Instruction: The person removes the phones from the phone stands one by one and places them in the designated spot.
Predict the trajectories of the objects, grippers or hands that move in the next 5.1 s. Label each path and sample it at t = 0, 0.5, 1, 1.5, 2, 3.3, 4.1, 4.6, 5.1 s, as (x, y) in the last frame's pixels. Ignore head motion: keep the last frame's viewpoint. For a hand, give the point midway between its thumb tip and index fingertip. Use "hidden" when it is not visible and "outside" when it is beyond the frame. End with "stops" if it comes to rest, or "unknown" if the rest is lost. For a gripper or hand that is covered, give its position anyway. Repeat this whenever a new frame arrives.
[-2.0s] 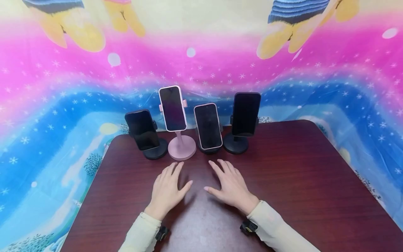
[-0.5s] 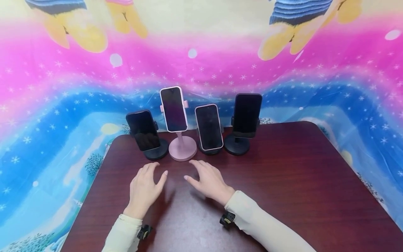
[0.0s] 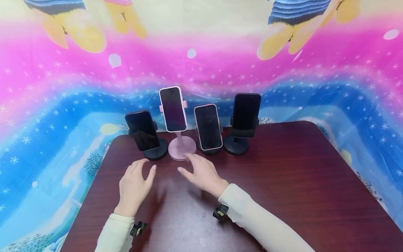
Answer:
black phone stand with round base: (157, 150) (157, 150) (157, 150) (157, 150) (157, 150) (157, 150) (155, 152) (156, 156) (156, 161)
left hand: (153, 164) (142, 160) (132, 154) (125, 147) (122, 141) (131, 130) (133, 132) (132, 133) (132, 136)
right hand: (183, 162) (178, 156) (172, 152) (166, 146) (163, 140) (157, 123) (156, 125) (157, 126) (157, 129)

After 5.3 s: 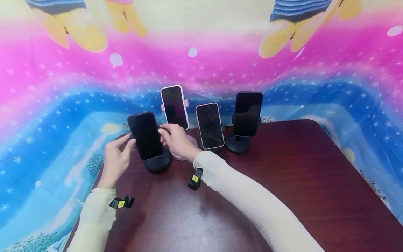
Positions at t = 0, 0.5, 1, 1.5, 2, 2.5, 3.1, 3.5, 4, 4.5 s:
black smartphone: (146, 136) (148, 138) (153, 140) (158, 142) (168, 145) (184, 145) (199, 146) (207, 146) (213, 146) (215, 146)
black phone stand with round base: (158, 162) (160, 166) (164, 169) (169, 172) (178, 176) (189, 177) (199, 178) (205, 179) (209, 178) (210, 178)
left hand: (134, 136) (135, 138) (140, 140) (144, 142) (153, 146) (172, 145) (188, 144) (196, 145) (201, 144) (203, 145)
right hand: (159, 129) (162, 132) (167, 134) (173, 135) (183, 138) (199, 138) (216, 139) (223, 140) (229, 140) (231, 141)

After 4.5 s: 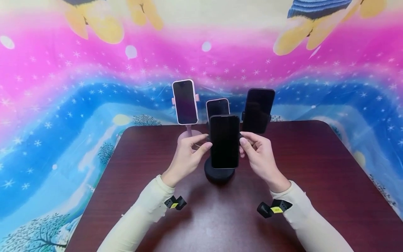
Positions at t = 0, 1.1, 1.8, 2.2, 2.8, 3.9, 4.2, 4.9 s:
black smartphone: (225, 141) (225, 147) (225, 152) stops
left hand: (213, 140) (215, 146) (215, 152) stops
right hand: (241, 137) (241, 142) (241, 148) (241, 150) (243, 142) (229, 138) (228, 139) (226, 135)

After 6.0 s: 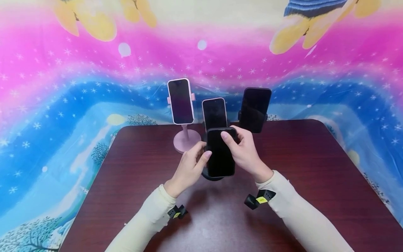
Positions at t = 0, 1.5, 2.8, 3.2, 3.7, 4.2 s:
black smartphone: (221, 152) (220, 151) (220, 147) (220, 145) (220, 143) (220, 141)
black phone stand with round base: (213, 178) (212, 177) (213, 174) (213, 173) stops
right hand: (222, 134) (222, 133) (221, 128) (220, 125) (220, 123) (221, 121)

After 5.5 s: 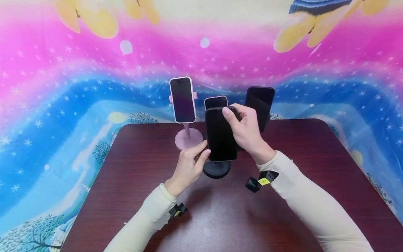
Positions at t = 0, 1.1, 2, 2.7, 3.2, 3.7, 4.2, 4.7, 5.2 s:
black smartphone: (222, 134) (222, 129) (231, 115) (238, 119) (242, 128) (245, 135) (250, 140) (252, 145) (254, 150)
black phone stand with round base: (217, 167) (217, 164) (218, 159) stops
right hand: (223, 112) (224, 105) (244, 93) (250, 96) (251, 104) (253, 112) (258, 116) (260, 123) (261, 128)

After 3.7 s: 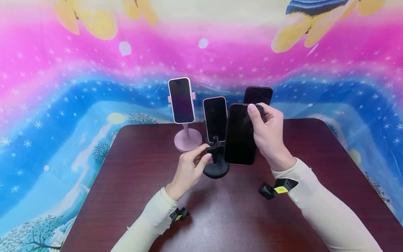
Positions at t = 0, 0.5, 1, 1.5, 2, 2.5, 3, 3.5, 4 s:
black smartphone: (242, 134) (248, 140) (250, 144) (252, 149) (254, 154) (254, 157) (253, 160) (254, 163) (260, 165)
black phone stand with round base: (216, 158) (218, 158) (217, 158) (218, 157) (217, 158) (215, 160) (211, 161) (207, 161) (198, 160)
left hand: (215, 152) (216, 151) (217, 152) (216, 150) (214, 148) (211, 149) (207, 148) (200, 148) (187, 147)
right hand: (251, 112) (255, 116) (257, 123) (259, 128) (260, 131) (260, 135) (259, 138) (260, 142) (265, 143)

